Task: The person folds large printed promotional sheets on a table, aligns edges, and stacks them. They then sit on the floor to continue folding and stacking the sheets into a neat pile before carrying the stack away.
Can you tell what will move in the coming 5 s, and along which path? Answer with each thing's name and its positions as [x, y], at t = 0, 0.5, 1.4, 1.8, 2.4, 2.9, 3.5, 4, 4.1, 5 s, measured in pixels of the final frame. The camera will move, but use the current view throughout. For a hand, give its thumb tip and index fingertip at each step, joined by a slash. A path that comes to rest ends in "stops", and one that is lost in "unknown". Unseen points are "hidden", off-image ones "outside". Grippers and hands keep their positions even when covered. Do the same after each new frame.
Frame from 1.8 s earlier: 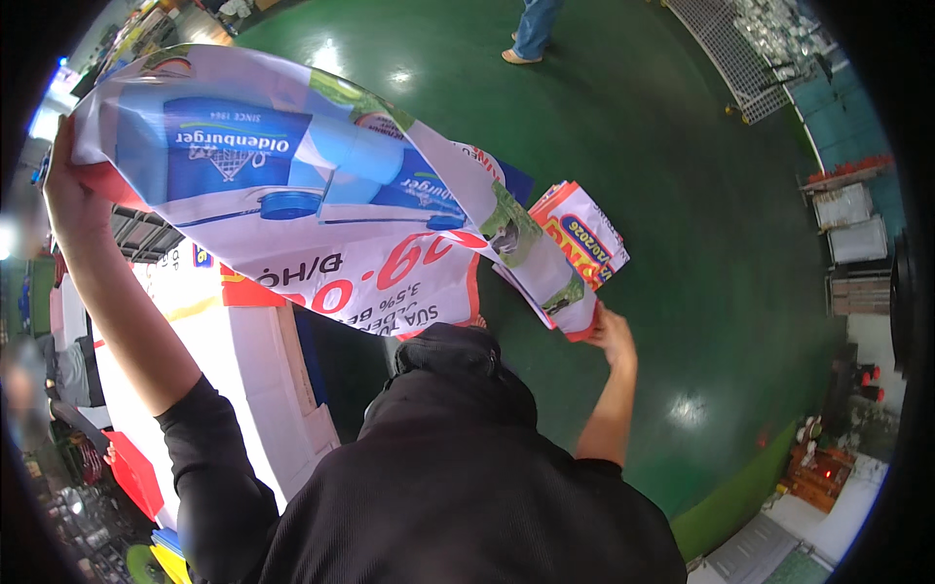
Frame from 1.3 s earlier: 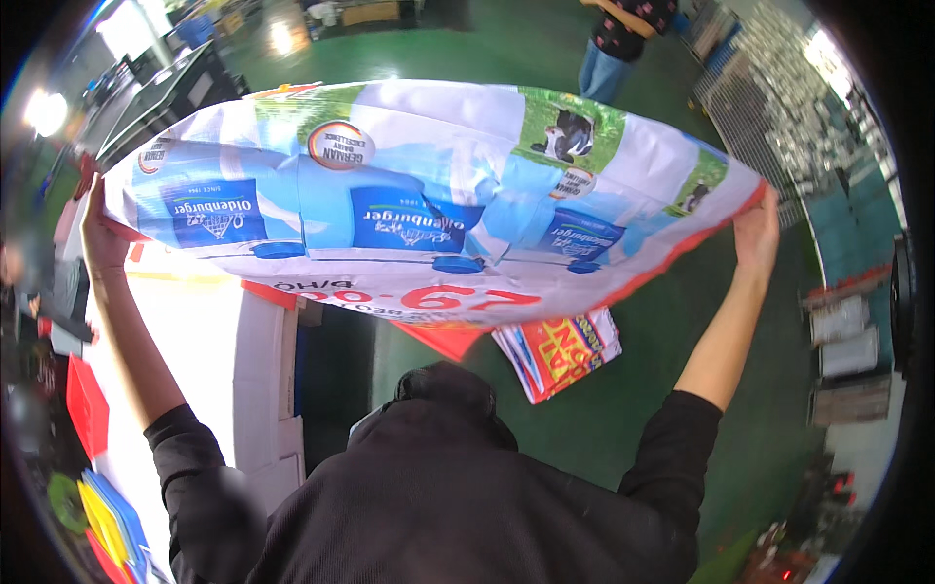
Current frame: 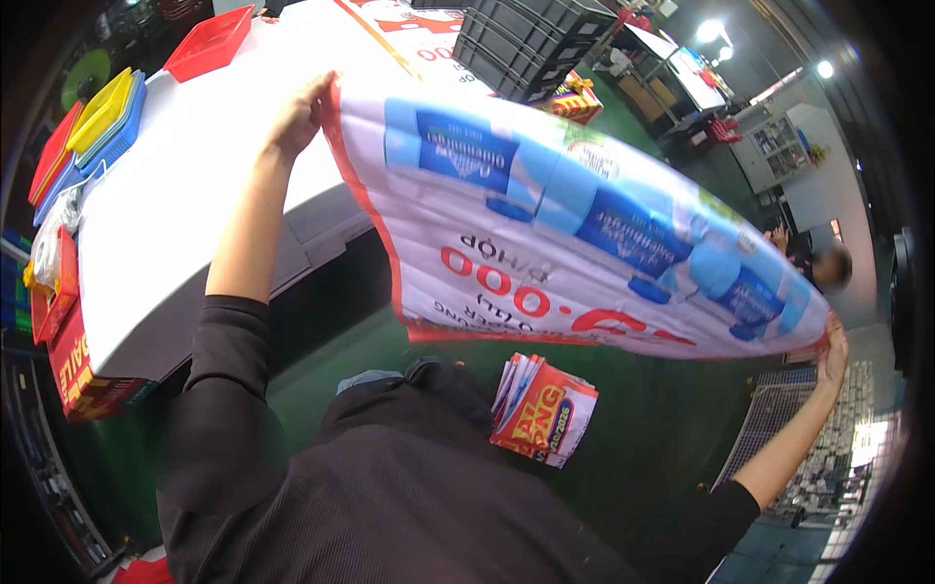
large printed milk promotion banner: [562, 241] [572, 272] [614, 291] [607, 329] [801, 410] [633, 290] [652, 173] [74, 226] [124, 214] [226, 164]
left hand: [323, 75]/[340, 76] [348, 5]/[343, 8] [310, 26]/[331, 16] [638, 104]/[626, 36] [878, 300]/[872, 282] [810, 177]/[795, 151] unknown
right hand: [834, 319]/[830, 305] [825, 347]/[823, 331] [808, 381]/[802, 378] [819, 348]/[825, 364] [709, 459]/[759, 423] [655, 434]/[660, 420] [756, 511]/[762, 522] [327, 265]/[293, 236] [326, 245]/[296, 221] [386, 128]/[401, 123]

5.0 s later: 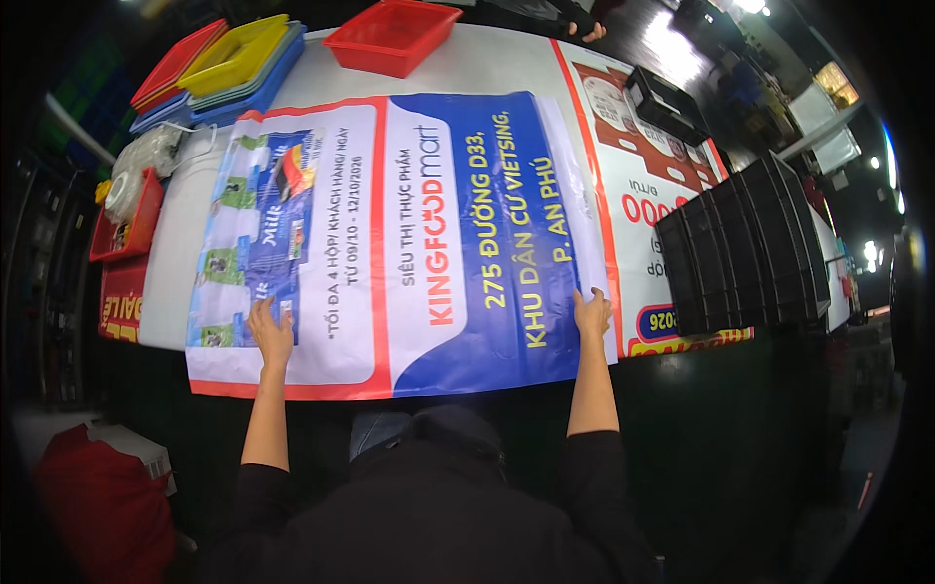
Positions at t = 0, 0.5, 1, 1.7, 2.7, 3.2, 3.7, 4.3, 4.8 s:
large printed milk promotion banner: [402, 241] [403, 238] [385, 243] [367, 242] [367, 260] [264, 261] [267, 267] [379, 262] [380, 239]
left hand: [282, 318]/[269, 298] [326, 312]/[319, 285] [310, 309]/[305, 285] [283, 325]/[275, 307] [182, 410]/[202, 411] [180, 387]/[200, 370] [189, 409]/[210, 401] [241, 348]/[241, 339] [356, 327]/[349, 299]
right hand: [572, 294]/[587, 293] [591, 269]/[597, 270] [598, 279]/[591, 281] [600, 281]/[598, 291] [539, 237]/[547, 216] [220, 203]/[225, 183] [232, 192]/[240, 172] [589, 281]/[616, 272] [580, 297]/[606, 295]

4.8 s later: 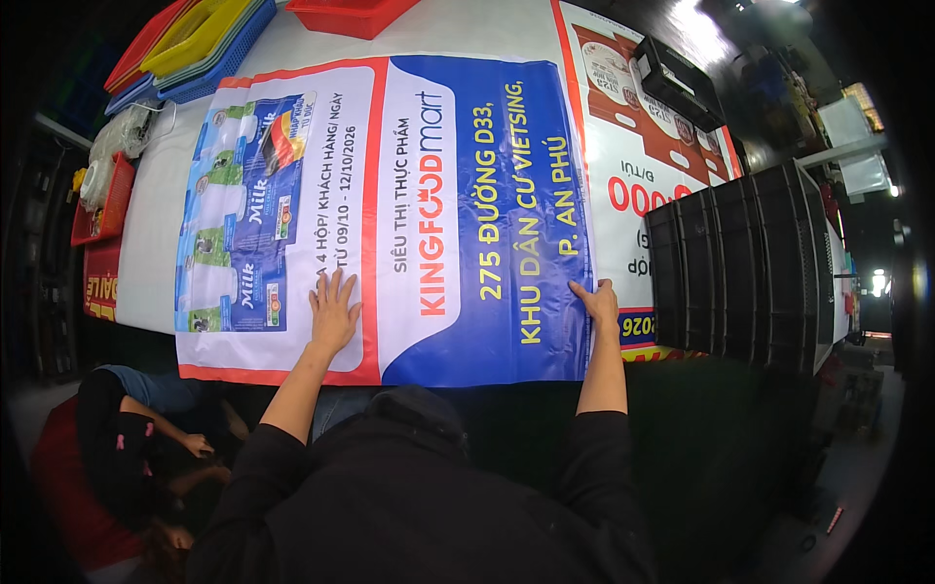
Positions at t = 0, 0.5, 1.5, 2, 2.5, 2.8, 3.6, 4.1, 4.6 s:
large printed milk promotion banner: [383, 219] [388, 222] [317, 225] [238, 225] [250, 226] [264, 237] [283, 208] [206, 192] [273, 206]
left hand: [358, 305]/[351, 278] [349, 306]/[342, 276] [420, 260]/[424, 229] [191, 221]/[219, 223] [206, 225]/[211, 225] [210, 203]/[213, 202] [214, 181]/[209, 179] [124, 122]/[134, 119] [165, 242]/[169, 247]
right hand: [574, 286]/[600, 284] [586, 260]/[585, 269] [358, 203]/[395, 140] [186, 288]/[189, 252] [277, 255]/[285, 236] [349, 280]/[369, 263] [381, 184]/[404, 188] [381, 86]/[380, 79] [368, 338]/[375, 348]

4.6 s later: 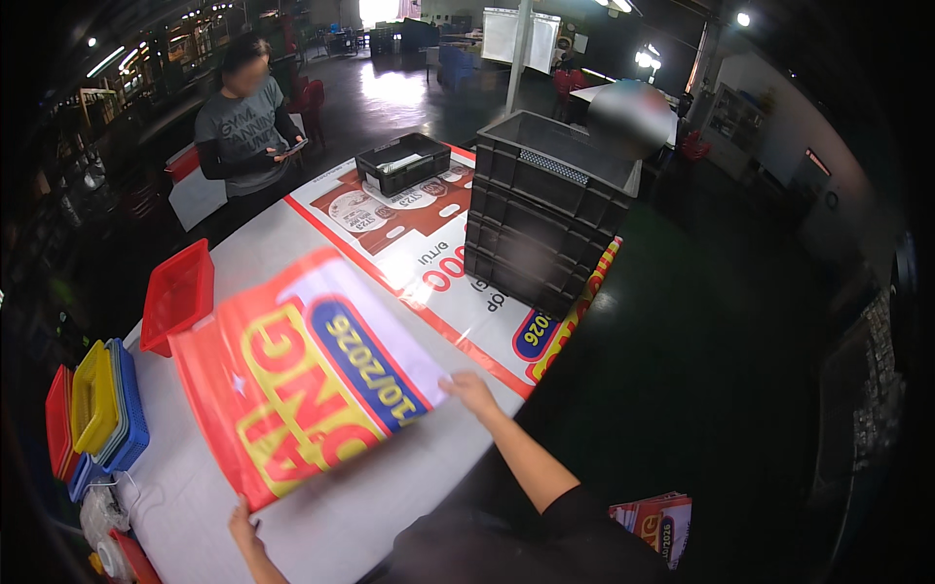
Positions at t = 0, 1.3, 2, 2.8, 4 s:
large printed milk promotion banner: [310, 377] [347, 432] [349, 436] [343, 428] [343, 423]
left hand: [237, 496]/[243, 504] [283, 461]/[263, 454] [311, 534]/[313, 525] [292, 507]/[296, 518] [299, 445]/[287, 426]
right hand: [440, 382]/[450, 391] [433, 390]/[442, 378] [458, 395]/[459, 397] [449, 392]/[457, 386] [406, 393]/[405, 369]

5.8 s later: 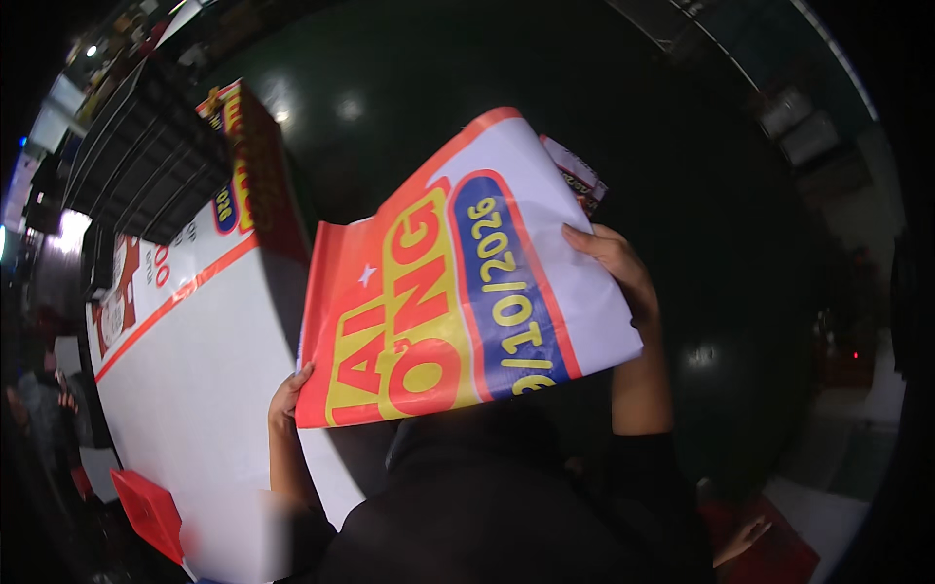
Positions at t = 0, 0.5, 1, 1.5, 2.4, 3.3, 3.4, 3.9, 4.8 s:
large printed milk promotion banner: [453, 292] [586, 215] [580, 194] [616, 210] [523, 209] [522, 226] stops
stack of folded banners: [576, 175] [576, 175] [576, 175] [576, 175] [576, 175] [576, 175] [576, 175] [511, 245] [497, 244]
left hand: [307, 368]/[322, 369] [465, 251]/[471, 259] [501, 195]/[504, 208] [579, 245]/[578, 259] [504, 243]/[495, 251] [527, 261]/[522, 277] [526, 264]/[524, 280] [523, 268]/[516, 276] [523, 273]/[518, 283]
right hand: [560, 230]/[538, 240] [663, 177]/[655, 186] [655, 187]/[650, 192] [646, 172]/[646, 174] [557, 176]/[555, 174] [558, 197]/[560, 187] [558, 197]/[561, 188] [564, 201]/[566, 196] [571, 201]/[574, 193]

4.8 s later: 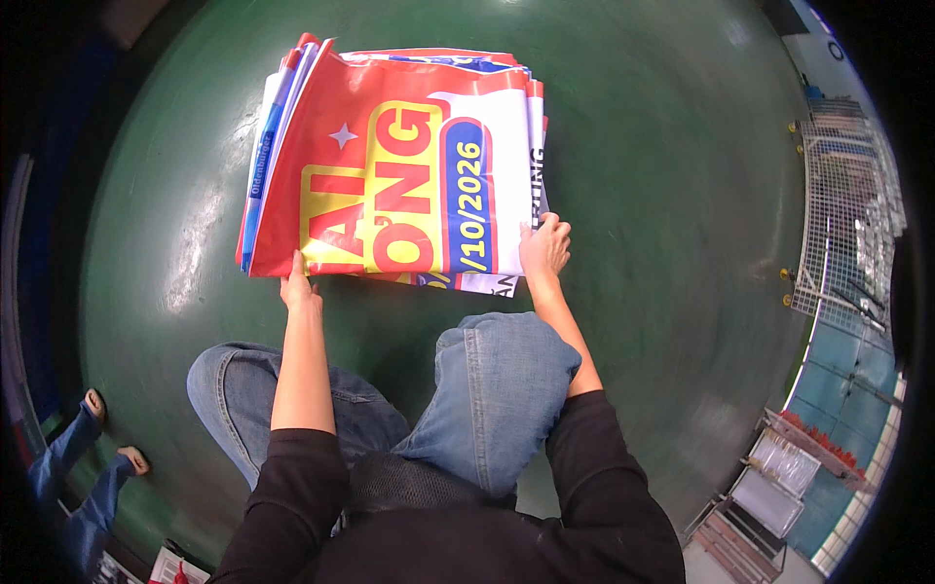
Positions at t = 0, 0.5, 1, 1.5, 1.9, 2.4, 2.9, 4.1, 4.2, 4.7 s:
large printed milk promotion banner: [394, 172] [398, 179] [399, 188] [395, 156] [398, 169] [394, 155] [399, 153] [397, 158] stops
stack of folded banners: [402, 190] [454, 197] [470, 178] [414, 161] [438, 126] [407, 145] [379, 92] [477, 79] [457, 78] [379, 144]
left hand: [299, 250]/[287, 257] [284, 248]/[295, 246] [277, 252]/[284, 262] [289, 248]/[300, 251] [301, 250]/[290, 265] [299, 244]/[325, 253] [321, 240]/[332, 258] [321, 246]/[336, 255] [326, 246]/[341, 251] [411, 264]/[405, 213]
right hand: [527, 227]/[552, 224] [524, 236]/[508, 232] [496, 285]/[484, 283] [523, 186]/[522, 172] [510, 254]/[514, 256] [502, 183]/[508, 164] [532, 214]/[543, 217] [505, 173]/[528, 164] [506, 173]/[518, 172] [511, 177]/[509, 174]

